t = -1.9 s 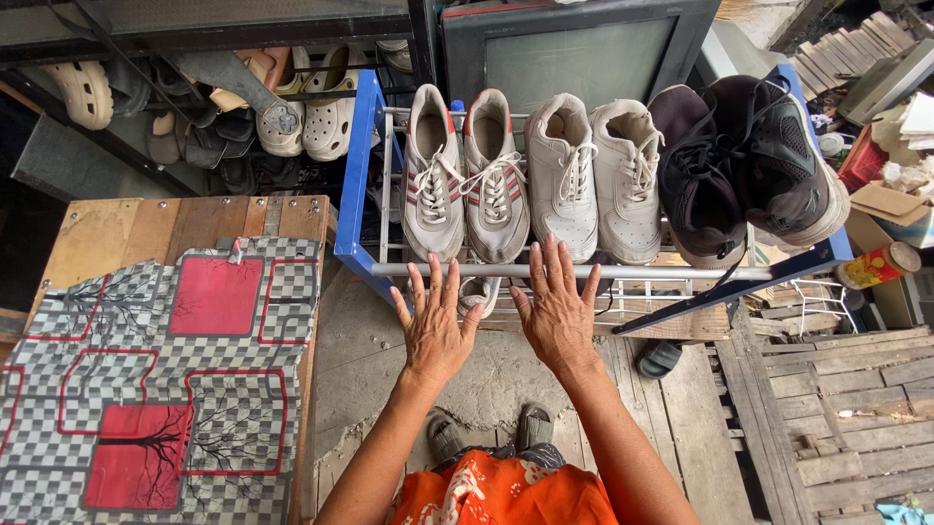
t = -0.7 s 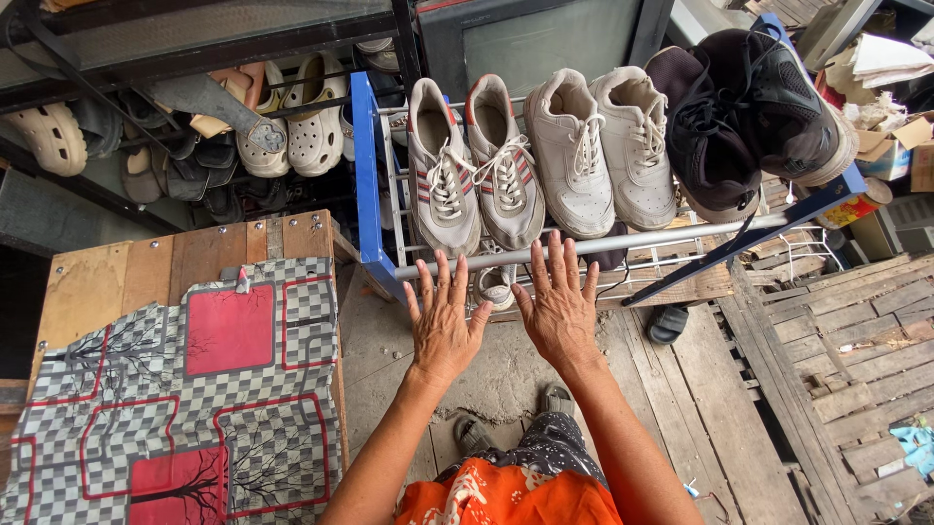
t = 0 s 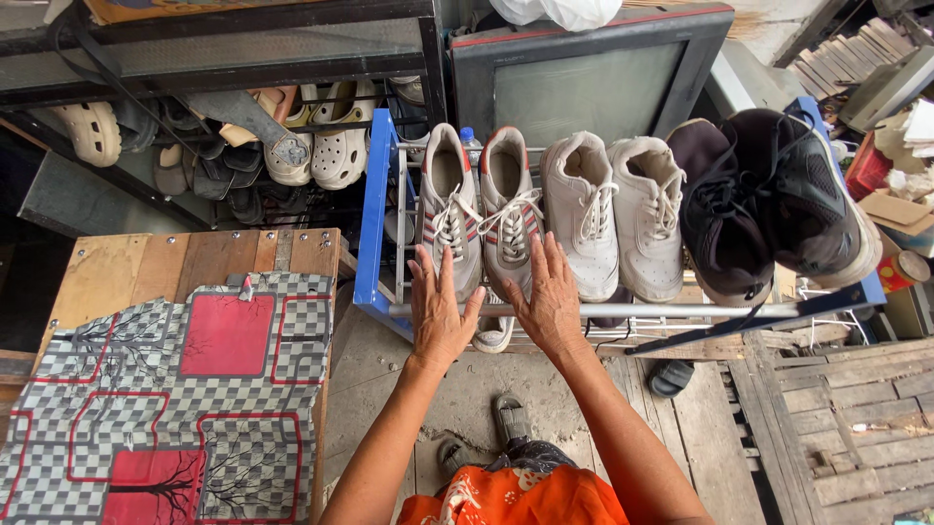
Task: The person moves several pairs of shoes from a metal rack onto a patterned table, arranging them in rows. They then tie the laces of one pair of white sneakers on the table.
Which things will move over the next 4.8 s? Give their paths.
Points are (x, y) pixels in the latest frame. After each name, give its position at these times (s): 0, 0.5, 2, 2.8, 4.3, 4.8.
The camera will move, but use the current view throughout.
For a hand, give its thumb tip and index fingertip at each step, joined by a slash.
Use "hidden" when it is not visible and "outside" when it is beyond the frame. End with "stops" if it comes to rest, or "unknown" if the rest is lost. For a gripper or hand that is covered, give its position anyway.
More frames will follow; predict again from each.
white sneaker with red stripes: (448, 211) (480, 194) (474, 190) (466, 191) (467, 198) (493, 226)
white sneaker with red stripes: (511, 209) (540, 187) (529, 183) (519, 183) (529, 196) (559, 228)
left hand: (482, 291)/(443, 245) (499, 261)/(446, 221) (452, 231)/(434, 202) (447, 229)/(429, 202) (447, 239)/(429, 213) (465, 270)/(447, 240)
right hand: (506, 281)/(538, 235) (511, 263)/(557, 208) (501, 254)/(541, 200) (498, 234)/(538, 189) (540, 213)/(550, 197) (572, 247)/(582, 225)

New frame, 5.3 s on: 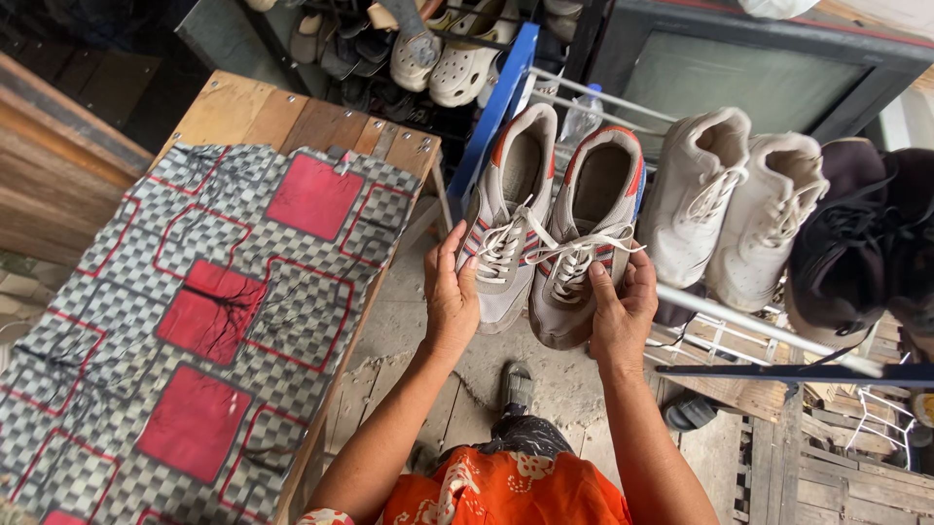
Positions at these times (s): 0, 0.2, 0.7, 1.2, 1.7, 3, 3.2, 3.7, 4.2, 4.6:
white sneaker with red stripes: (509, 219) (445, 259) (278, 358) (213, 412) (222, 408) (104, 458) (57, 493) outside (8, 508) (8, 508)
white sneaker with red stripes: (585, 238) (514, 279) (325, 351) (249, 374) (250, 370) (109, 408) (57, 438) (31, 463) (32, 439) (32, 439)
left hand: (472, 259)/(462, 225) (408, 304)/(391, 274) (254, 405)/(225, 387) (197, 450)/(163, 442) (213, 456)/(177, 446) (97, 514)/(77, 511) outside outside outside outside
right hand: (597, 267)/(624, 238) (531, 304)/(558, 273) (353, 354)/(367, 326) (271, 369)/(289, 343) (298, 390)/(310, 360) (189, 413)/(191, 389) (141, 435)/(142, 411) (109, 456)/(112, 433) (124, 454)/(126, 434) (170, 432)/(170, 415)

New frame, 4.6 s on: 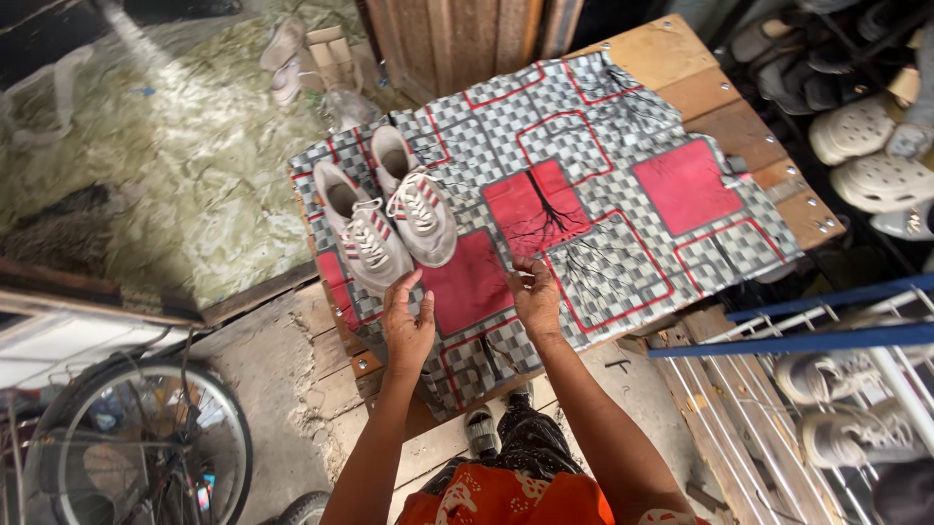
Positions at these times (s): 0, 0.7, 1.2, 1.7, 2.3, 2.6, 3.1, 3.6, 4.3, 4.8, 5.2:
left hand: (429, 293)/(418, 273) (553, 314)/(552, 291) (670, 352)/(677, 330) (843, 438)/(859, 409) outside outside outside outside outside outside outside
right hand: (508, 276)/(514, 261) (632, 325)/(636, 314) (751, 391)/(760, 381) outside outside outside outside outside outside outside outside

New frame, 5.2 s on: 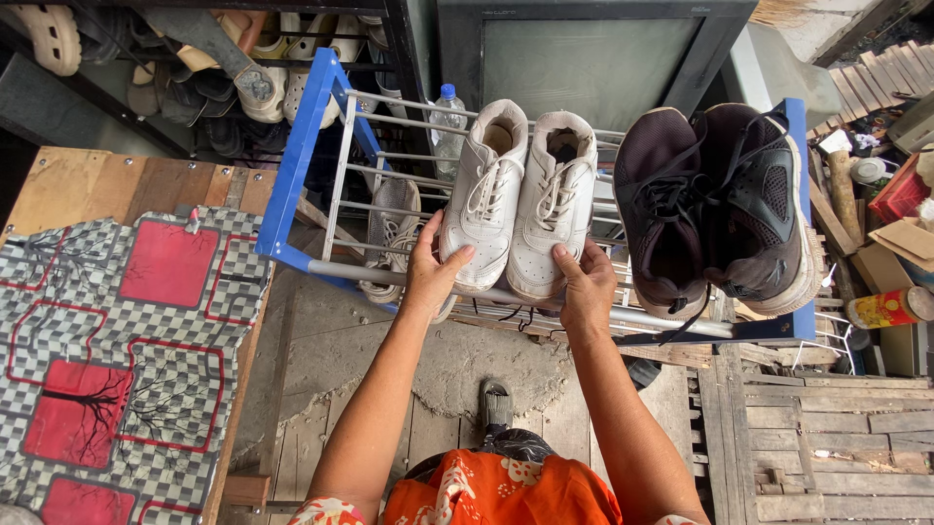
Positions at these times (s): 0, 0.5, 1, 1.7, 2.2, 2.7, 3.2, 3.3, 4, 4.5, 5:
plain white sneaker: (483, 195) (415, 241) (326, 321) (146, 455) outside outside outside outside outside outside outside
plain white sneaker: (553, 204) (492, 245) (405, 311) (222, 418) (132, 484) (119, 502) (86, 497) (70, 493) outside outside outside
left hand: (472, 251)/(443, 212) (406, 306)/(373, 263) (326, 390)/(289, 349) (168, 521)/(128, 490) outside outside outside outside outside outside outside
right hand: (559, 248)/(571, 235) (498, 295)/(518, 272) (418, 366)/(439, 332) (259, 456)/(278, 416) (177, 496)/(192, 463) (163, 513)/(184, 472) (150, 495)/(159, 462) (137, 488)/(143, 456) (19, 444)/(17, 421) (4, 446)/(4, 420) (21, 463)/(18, 445)

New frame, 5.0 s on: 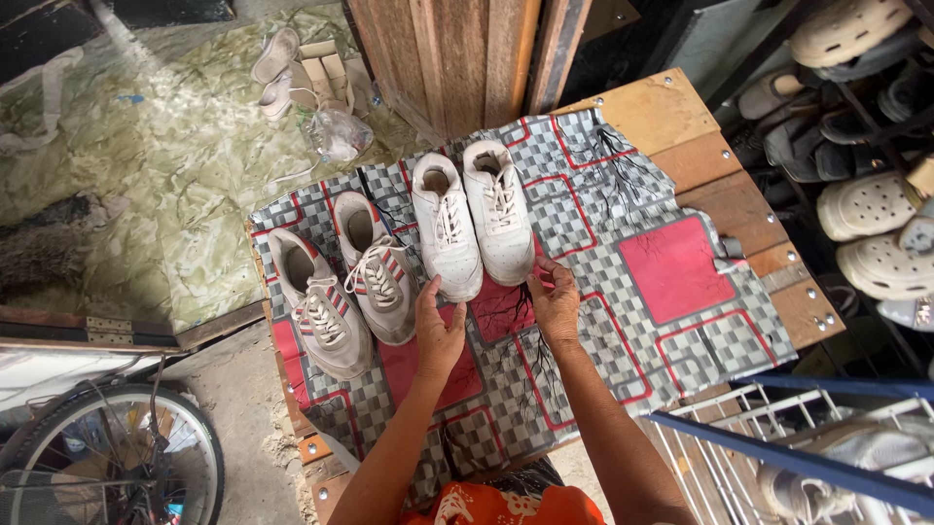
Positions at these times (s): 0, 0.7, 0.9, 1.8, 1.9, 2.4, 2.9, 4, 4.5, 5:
left hand: (463, 304)/(436, 278) (482, 386)/(463, 353) (489, 396)/(472, 362) (633, 477)/(635, 437) (660, 493)/(664, 454) outside outside outside outside outside
right hand: (530, 278)/(538, 262) (568, 372)/(573, 359) (580, 388)/(586, 375) (721, 522)/(730, 512) outside outside outside outside outside outside

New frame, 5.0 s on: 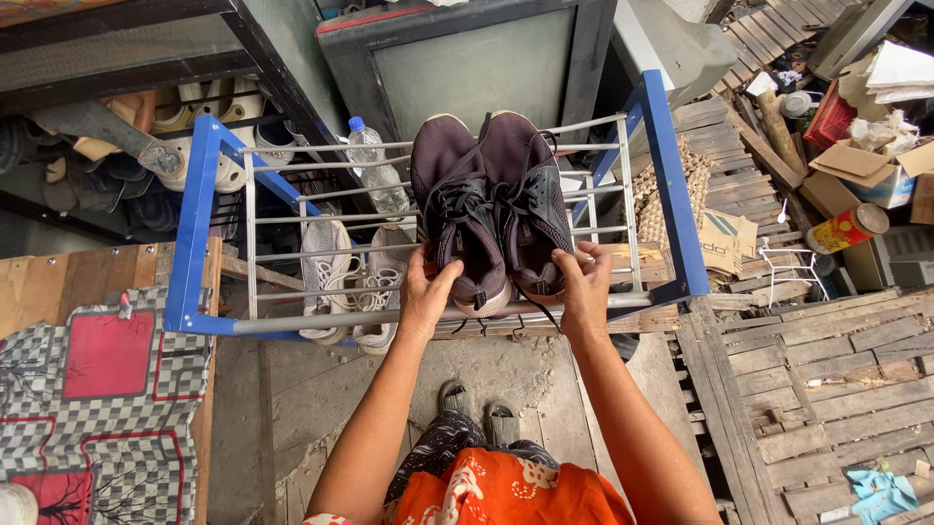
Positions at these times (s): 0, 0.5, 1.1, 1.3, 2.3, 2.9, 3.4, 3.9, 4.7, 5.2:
black running shoe: (458, 213) (450, 222) (412, 242) (378, 258) (136, 497) outside outside outside outside outside
black running shoe: (528, 207) (520, 216) (487, 228) (453, 240) (187, 447) outside outside outside outside outside
left hand: (459, 263)/(433, 238) (446, 274)/(423, 250) (413, 306)/(387, 277) (382, 331)/(357, 302) outside outside outside outside outside (212, 519)/(190, 500)
right hand: (560, 253)/(579, 245) (544, 256)/(560, 243) (519, 286)/(530, 261) (488, 304)/(497, 274) (234, 507)/(234, 467) outside outside outside (193, 524)/(200, 510) (326, 429)/(338, 414)

